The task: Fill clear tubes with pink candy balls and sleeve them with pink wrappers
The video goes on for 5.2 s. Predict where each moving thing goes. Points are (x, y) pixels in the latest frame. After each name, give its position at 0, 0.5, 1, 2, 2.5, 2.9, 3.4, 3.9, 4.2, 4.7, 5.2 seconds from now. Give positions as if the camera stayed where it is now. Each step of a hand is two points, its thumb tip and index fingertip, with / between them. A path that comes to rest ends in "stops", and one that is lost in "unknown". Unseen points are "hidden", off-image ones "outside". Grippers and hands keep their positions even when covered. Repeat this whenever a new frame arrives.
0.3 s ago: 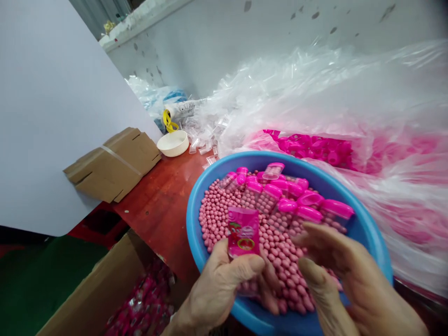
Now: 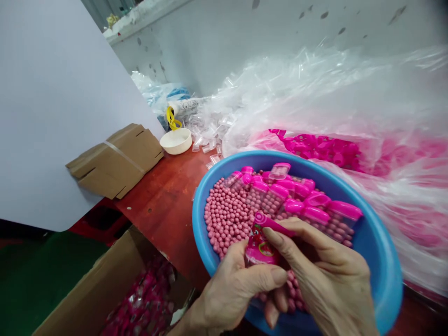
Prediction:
clear candy tube with pink cap: (258, 273) (262, 274) (270, 272) (272, 270) (276, 275) (255, 255) (267, 259) (270, 265) (274, 268) (272, 267) (281, 269)
pink printed wrapper sleeve: (265, 239) (271, 241) (282, 238) (282, 235) (282, 239) (264, 216) (277, 226) (283, 233) (284, 234) (284, 231) (308, 241)
left hand: (286, 271)/(287, 295) (296, 276)/(299, 293) (271, 251)/(284, 278) (267, 238)/(276, 276) (274, 255)/(285, 282) (248, 226)/(264, 276) (261, 233)/(269, 270) (267, 239)/(278, 272) (275, 244)/(289, 279) (268, 246)/(281, 271) (294, 276)/(287, 289)
right hand: (266, 227)/(269, 236) (276, 227)/(274, 241) (286, 227)/(282, 238) (290, 231)/(297, 268) (295, 227)/(306, 266) (265, 234)/(271, 226) (285, 234)/(284, 234) (288, 231)/(292, 247) (290, 233)/(293, 248) (291, 232)/(288, 235) (293, 230)/(293, 230)

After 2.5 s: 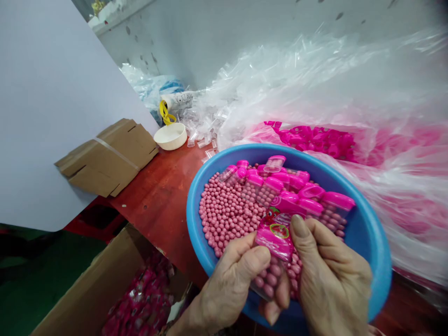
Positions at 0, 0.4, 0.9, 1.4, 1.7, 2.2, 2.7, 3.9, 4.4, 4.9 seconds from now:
clear candy tube with pink cap: (270, 267) (250, 248) (261, 251) (264, 257) (268, 260) (266, 259) (275, 261) (278, 267) (283, 269) (283, 270)
pink printed wrapper sleeve: (277, 231) (258, 209) (271, 218) (277, 225) (278, 226) (278, 223) (302, 233) (314, 258) (322, 261) (321, 262)
left hand: (268, 247)/(279, 273) (243, 219)/(258, 268) (255, 226)/(263, 262) (261, 231)/(272, 264) (269, 236)/(283, 270) (262, 238)/(275, 262) (287, 267)/(281, 280) (285, 273)/(273, 289) (288, 274)/(273, 292) (296, 266)/(285, 292)
right hand: (289, 219)/(300, 257) (259, 226)/(265, 219) (279, 226)/(279, 226) (282, 223)/(286, 239) (284, 225)/(288, 240) (285, 224)/(283, 227) (287, 222)/(288, 222) (292, 230)/(297, 238) (298, 230)/(301, 240) (298, 235)/(302, 239)

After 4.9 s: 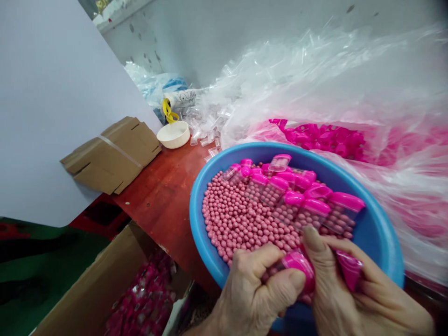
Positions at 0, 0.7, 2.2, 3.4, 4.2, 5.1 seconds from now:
clear candy tube with pink cap: (288, 272) (288, 266) (264, 250) (262, 246) hidden (264, 249)
pink printed wrapper sleeve: (329, 264) (317, 254) (324, 222) (312, 237) (309, 238) (298, 244)
left hand: (302, 268)/(291, 294) (295, 261)/(287, 288) (258, 223)/(271, 260) (267, 241)/(271, 245) (295, 239)/(288, 249) (250, 228)/(262, 237)
right hand: (304, 237)/(308, 241) (295, 226)/(295, 242) (322, 223)/(316, 227) (315, 229)/(301, 227) (304, 231)/(304, 259) (321, 232)/(313, 244)

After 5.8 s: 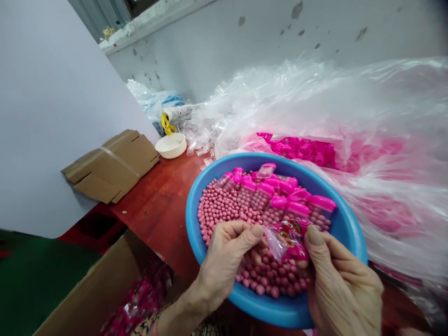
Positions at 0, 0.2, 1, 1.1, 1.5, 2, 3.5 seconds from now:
left hand: (264, 224)/(268, 250) (264, 224)/(271, 247) (276, 239)/(266, 248) (275, 239)/(262, 248) (270, 237)/(268, 251) (265, 238)/(254, 249) (224, 228)/(236, 241)

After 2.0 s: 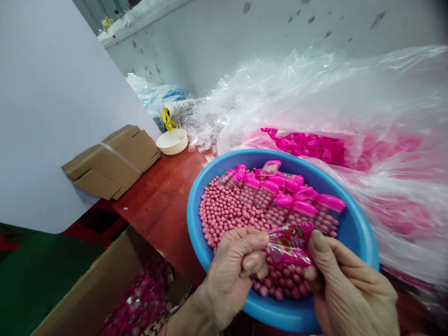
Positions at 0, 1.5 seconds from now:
left hand: (271, 239)/(258, 249) (227, 227)/(238, 240)

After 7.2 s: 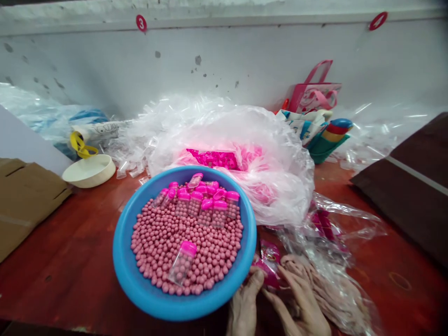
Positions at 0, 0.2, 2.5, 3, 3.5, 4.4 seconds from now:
flat pink wrapper sleeve: (267, 274) (271, 281) (300, 292) (300, 290) (300, 289) (224, 250)
left hand: (261, 267)/(262, 267) (260, 266)/(263, 263) (298, 285)/(294, 287) (303, 288)/(294, 290) (290, 276)/(302, 298) (226, 245)/(226, 243)
right hand: (273, 290)/(275, 270) (271, 290)/(269, 284) unknown

